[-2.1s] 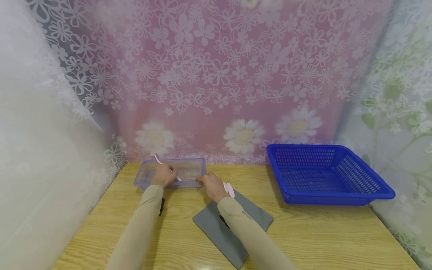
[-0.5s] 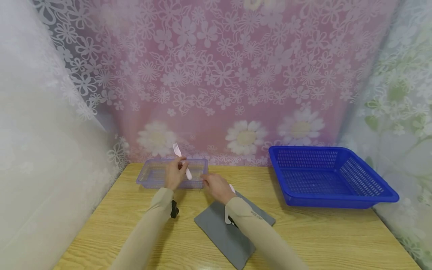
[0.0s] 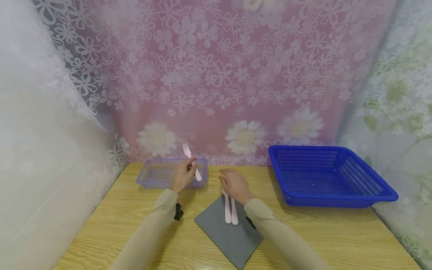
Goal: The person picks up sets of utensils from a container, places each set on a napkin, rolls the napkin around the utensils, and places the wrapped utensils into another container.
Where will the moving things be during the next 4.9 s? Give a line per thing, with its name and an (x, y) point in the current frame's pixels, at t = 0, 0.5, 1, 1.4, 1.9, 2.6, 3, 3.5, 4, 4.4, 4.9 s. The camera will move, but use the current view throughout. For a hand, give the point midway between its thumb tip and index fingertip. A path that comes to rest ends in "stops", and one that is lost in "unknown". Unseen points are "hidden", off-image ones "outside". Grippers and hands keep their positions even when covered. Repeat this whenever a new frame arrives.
pink plastic fork: (192, 162) (213, 175) (223, 182) (233, 191) (241, 199) stops
left hand: (202, 161) (222, 174) (233, 184) (241, 191) (249, 199) (251, 205) (251, 207) (249, 208) (246, 202) (233, 210) (227, 230)
right hand: (224, 174) (243, 175) (250, 177) (252, 181) (253, 180) (251, 177) (252, 176) (252, 178) (253, 188) (254, 207) (256, 216)

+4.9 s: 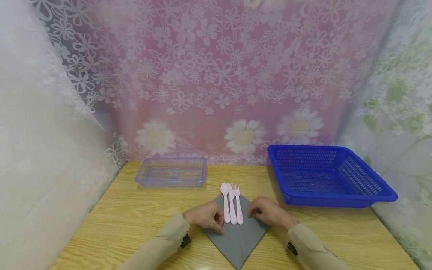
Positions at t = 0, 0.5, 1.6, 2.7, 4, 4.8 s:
gray cloth napkin: (234, 229) (235, 229) (233, 215) (232, 209) (238, 209) (240, 209)
left hand: (226, 229) (220, 239) (220, 214) (223, 206) (244, 214) unknown
right hand: (255, 215) (255, 217) (255, 221) (250, 207) (249, 207) (258, 211)

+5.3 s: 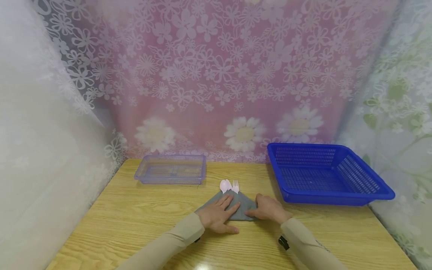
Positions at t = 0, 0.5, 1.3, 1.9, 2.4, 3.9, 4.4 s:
gray cloth napkin: (240, 207) (239, 207) (234, 207) (230, 207) (228, 205) (224, 206) (223, 206)
right hand: (256, 210) (256, 211) (240, 206) (240, 198) (235, 206) (229, 205) (227, 206)

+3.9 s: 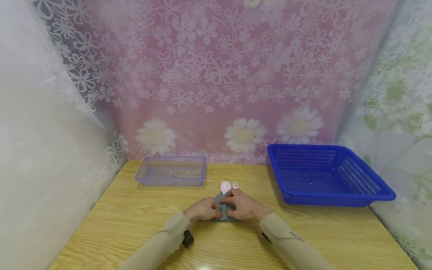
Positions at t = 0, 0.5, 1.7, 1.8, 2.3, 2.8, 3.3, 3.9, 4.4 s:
left hand: (223, 217) (222, 219) (222, 219) (222, 219) (221, 219) (217, 213) (220, 210) (229, 208) (234, 206)

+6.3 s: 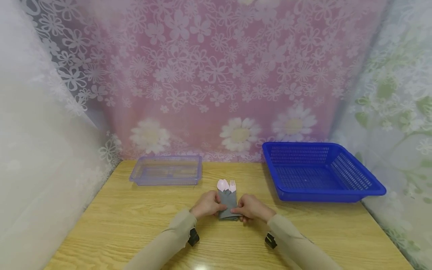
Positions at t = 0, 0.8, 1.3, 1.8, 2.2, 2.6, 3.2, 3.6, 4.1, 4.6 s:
pink plastic fork: (232, 187) (228, 186) (229, 175) (228, 173) (226, 171) (226, 168) (224, 169) (226, 167) (232, 162) (232, 162)
gray cloth napkin: (228, 205) (226, 204) (224, 193) (224, 192) (224, 191) (224, 188) (224, 187) (224, 186) (230, 185) (230, 185)
pink plastic spoon: (221, 185) (219, 182) (218, 172) (218, 171) (216, 168) (215, 166) (214, 167) (216, 165) (222, 162) (222, 161)
pink plastic knife: (225, 184) (222, 183) (223, 172) (223, 169) (221, 167) (220, 164) (218, 165) (221, 164) (226, 159) (226, 158)
left hand: (229, 205) (234, 204) (233, 190) (234, 189) (235, 188) (235, 186) (232, 184) (235, 185) (237, 187) (237, 188)
right hand: (240, 213) (238, 213) (234, 200) (236, 198) (238, 196) (239, 192) (236, 193) (231, 195) (238, 192) (241, 185)

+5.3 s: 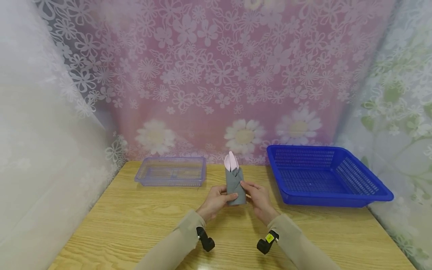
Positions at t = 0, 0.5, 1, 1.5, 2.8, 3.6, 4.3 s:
pink plastic fork: (236, 164) (241, 167) (243, 166) (235, 162) (235, 158) (244, 156) (261, 149)
gray cloth napkin: (236, 187) (238, 191) (240, 189) (234, 184) (232, 181) (239, 178) (258, 169)
pink plastic spoon: (227, 163) (232, 167) (233, 165) (225, 161) (224, 157) (233, 154) (250, 146)
pink plastic knife: (232, 160) (237, 164) (238, 162) (231, 158) (230, 155) (239, 152) (256, 146)
left hand: (242, 190) (244, 195) (246, 194) (240, 188) (239, 185) (242, 184) (233, 183)
right hand: (245, 181) (249, 173) (251, 172) (245, 183) (240, 187) (246, 185) (266, 177)

